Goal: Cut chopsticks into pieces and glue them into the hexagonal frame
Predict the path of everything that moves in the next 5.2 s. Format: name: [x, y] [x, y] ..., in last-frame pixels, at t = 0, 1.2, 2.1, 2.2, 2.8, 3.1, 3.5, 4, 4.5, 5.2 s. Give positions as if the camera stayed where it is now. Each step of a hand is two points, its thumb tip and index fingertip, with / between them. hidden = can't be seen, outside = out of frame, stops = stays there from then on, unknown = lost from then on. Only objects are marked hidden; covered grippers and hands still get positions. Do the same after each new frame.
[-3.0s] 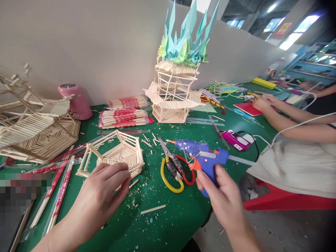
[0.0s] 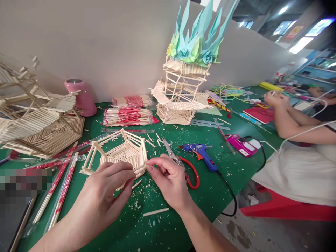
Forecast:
left hand: [130, 179]/[138, 181] [131, 178]/[138, 181] [131, 177]/[138, 179] [131, 177]/[138, 180] [131, 178]/[138, 182] [132, 179]/[138, 183] [131, 179]/[137, 183] [130, 177]/[142, 175] [131, 174]/[137, 172] [129, 175]/[135, 173]
right hand: [149, 166]/[145, 167] [153, 169]/[144, 162] [161, 166]/[161, 163] [162, 163]/[165, 168] [151, 167]/[145, 165] [151, 168]/[144, 165] [150, 171]/[143, 163] [148, 172]/[143, 164] [147, 174]/[141, 166] [144, 179]/[139, 165]

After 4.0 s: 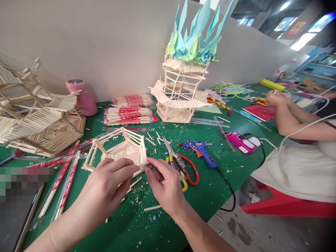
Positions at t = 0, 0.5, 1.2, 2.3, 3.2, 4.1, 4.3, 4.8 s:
short chopstick piece: [140, 167] [138, 168] [136, 169] [120, 174] [121, 173] [126, 171] stops
left hand: [130, 173]/[142, 171] [132, 170]/[137, 168] [130, 171]/[135, 169] [120, 175]/[127, 150] [112, 177]/[114, 179] [112, 178]/[114, 180] stops
right hand: [148, 168]/[144, 161] [147, 170]/[141, 162] [144, 175]/[140, 162] [132, 169]/[128, 171] [132, 167]/[128, 172] [143, 167]/[135, 162] [142, 167]/[134, 163] [143, 169]/[135, 160]

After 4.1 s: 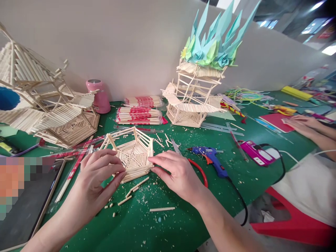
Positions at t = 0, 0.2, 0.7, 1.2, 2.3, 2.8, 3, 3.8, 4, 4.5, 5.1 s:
short chopstick piece: [136, 169] [136, 168] [136, 169] [130, 171] [141, 168] [142, 168] [143, 166] [141, 163] stops
left hand: [123, 174]/[126, 176] [123, 173]/[125, 175] [121, 174]/[125, 175] [125, 175]/[127, 173] [133, 169]/[137, 172] [132, 170]/[136, 172] [132, 169]/[136, 172] [130, 167]/[136, 169] [130, 167]/[136, 168] [131, 168]/[137, 170] [130, 168]/[136, 171]
right hand: [153, 167]/[145, 161] [152, 167]/[144, 162] [153, 169]/[146, 159] [137, 167]/[134, 170] [157, 183]/[155, 187] [166, 171]/[161, 174] [155, 163]/[150, 165] [151, 160]/[147, 165] [150, 160]/[145, 164] [149, 160]/[144, 165] [146, 162]/[142, 166]

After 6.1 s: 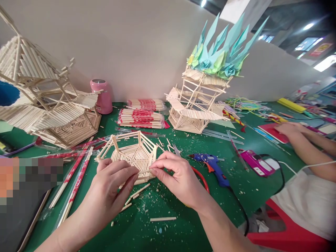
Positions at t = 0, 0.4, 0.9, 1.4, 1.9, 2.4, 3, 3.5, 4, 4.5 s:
short chopstick piece: [144, 171] [144, 171] [144, 170] [145, 172] [150, 172] [150, 173] hidden hidden hidden hidden
left hand: [134, 175]/[140, 176] [134, 175]/[140, 177] [133, 176]/[140, 178] [135, 176]/[140, 179] [141, 176]/[149, 176] [140, 177]/[149, 179] [138, 177]/[154, 173] [138, 178]/[152, 175] [140, 179]/[153, 176] [149, 177]/[153, 178]
right hand: [152, 169]/[148, 172] [152, 169]/[148, 173] [151, 169]/[147, 172] [154, 183]/[150, 168] [153, 179]/[149, 170] stops

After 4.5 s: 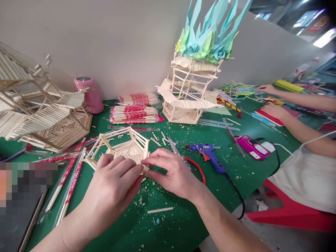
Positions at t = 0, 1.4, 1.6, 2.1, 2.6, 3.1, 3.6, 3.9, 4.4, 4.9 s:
right hand: [145, 173]/[140, 163] [146, 171]/[139, 163] [146, 171]/[139, 163] [142, 175]/[140, 162] [146, 175]/[140, 158] [145, 185]/[143, 186] [147, 177]/[144, 184] [148, 177]/[144, 180] [144, 173]/[146, 183] [146, 175]/[148, 185]

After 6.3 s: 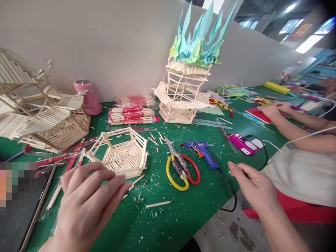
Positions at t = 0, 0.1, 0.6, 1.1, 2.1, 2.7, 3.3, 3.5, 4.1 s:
blue hot glue gun: [201, 148] [201, 148] [201, 148] [201, 148] [202, 148] [218, 144] [187, 168] [186, 166] [182, 164]
left hand: [119, 183]/[127, 178] [128, 176]/[133, 169] [140, 166]/[141, 171] [142, 164]/[142, 168] [136, 166]/[140, 160] [109, 184]/[115, 188] [136, 166]/[140, 168] stops
right hand: [227, 166]/[232, 175] [228, 171]/[225, 170] [189, 166]/[189, 163] [179, 170]/[183, 160] [204, 157]/[205, 151] [217, 155]/[214, 159] [195, 184]/[188, 184] [194, 182]/[182, 173] [191, 180]/[183, 178]

